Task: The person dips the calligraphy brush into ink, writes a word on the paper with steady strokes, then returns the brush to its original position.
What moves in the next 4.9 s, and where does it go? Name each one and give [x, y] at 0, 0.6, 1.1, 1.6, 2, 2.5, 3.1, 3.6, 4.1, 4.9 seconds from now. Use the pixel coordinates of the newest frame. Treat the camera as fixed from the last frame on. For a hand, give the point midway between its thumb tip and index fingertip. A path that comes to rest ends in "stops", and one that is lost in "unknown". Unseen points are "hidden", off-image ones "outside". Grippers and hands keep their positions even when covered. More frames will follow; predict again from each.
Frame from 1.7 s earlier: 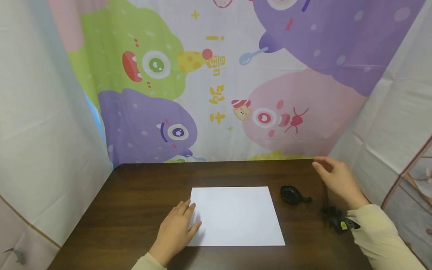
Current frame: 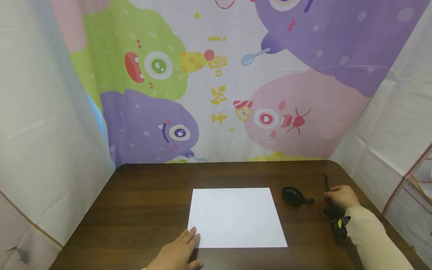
dark calligraphy brush: [329, 200] [329, 200] [331, 198] [332, 188] [331, 174] [326, 164] [323, 157] [320, 160] [317, 167] [315, 169]
right hand: [321, 188] [321, 192] [323, 189] [326, 178] [323, 170] [317, 159] [314, 153] [311, 156] [307, 166] [306, 167]

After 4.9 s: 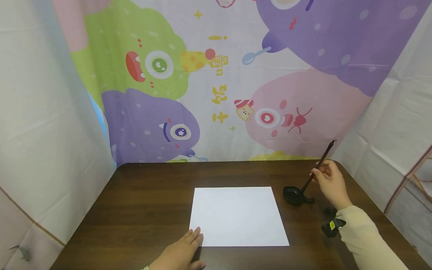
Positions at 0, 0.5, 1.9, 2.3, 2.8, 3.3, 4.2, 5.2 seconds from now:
dark calligraphy brush: [316, 169] [314, 168] [285, 151] [266, 154] [241, 160] [221, 168] [208, 172] [206, 177]
right hand: [308, 166] [307, 163] [277, 151] [259, 153] [236, 159] [217, 166] [206, 169] [203, 174]

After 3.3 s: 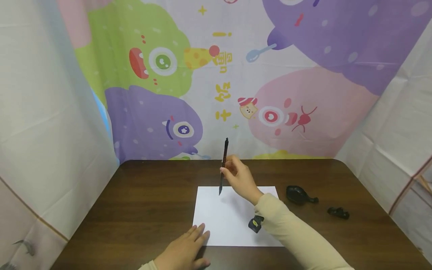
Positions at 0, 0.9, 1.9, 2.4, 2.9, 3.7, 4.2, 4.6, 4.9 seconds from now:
dark calligraphy brush: [223, 167] [211, 171] [209, 175] [209, 179] [209, 182] [208, 190] [210, 188] [218, 172] [218, 170]
right hand: [219, 164] [208, 168] [206, 172] [206, 175] [207, 178] [205, 186] [207, 185] [214, 170] [214, 167]

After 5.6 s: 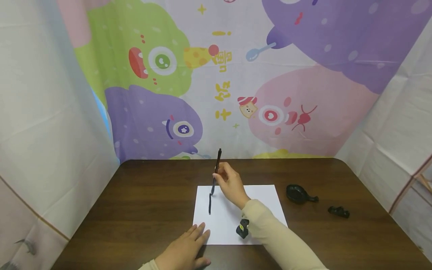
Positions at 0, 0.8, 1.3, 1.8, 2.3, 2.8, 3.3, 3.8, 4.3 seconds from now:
dark calligraphy brush: [216, 173] [218, 180] [221, 184] [222, 184] [222, 180] [221, 178] [222, 175] [222, 171] [222, 169]
right hand: [213, 169] [215, 177] [217, 182] [218, 182] [218, 179] [217, 176] [218, 173] [218, 169] [218, 166]

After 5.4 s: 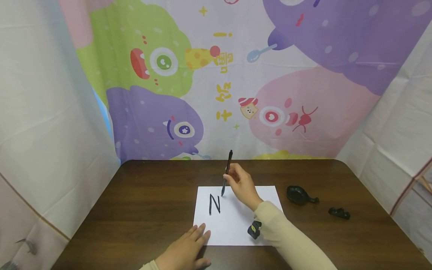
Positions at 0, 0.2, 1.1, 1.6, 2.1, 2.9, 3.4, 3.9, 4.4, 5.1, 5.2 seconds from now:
dark calligraphy brush: [227, 173] [226, 175] [229, 182] [231, 186] [231, 186] [233, 182] [232, 181] [232, 177] [233, 174] stops
right hand: [222, 171] [222, 173] [224, 180] [226, 183] [226, 184] [227, 180] [227, 178] [227, 175] [229, 172] [229, 168] [229, 168]

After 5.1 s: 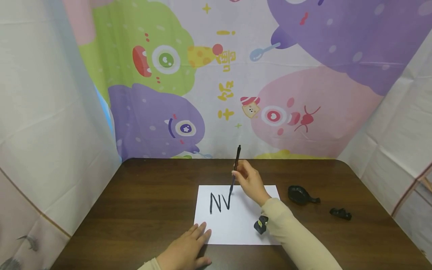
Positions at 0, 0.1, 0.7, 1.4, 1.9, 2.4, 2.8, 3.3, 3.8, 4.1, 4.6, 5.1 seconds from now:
dark calligraphy brush: [235, 170] [235, 170] [239, 170] [237, 174] [235, 177] [236, 179] [236, 182] [236, 186] [237, 189] [240, 185] [249, 170] [245, 172]
right hand: [230, 167] [230, 167] [234, 168] [231, 173] [231, 175] [231, 178] [231, 180] [231, 185] [232, 187] [234, 183] [244, 170] [240, 171]

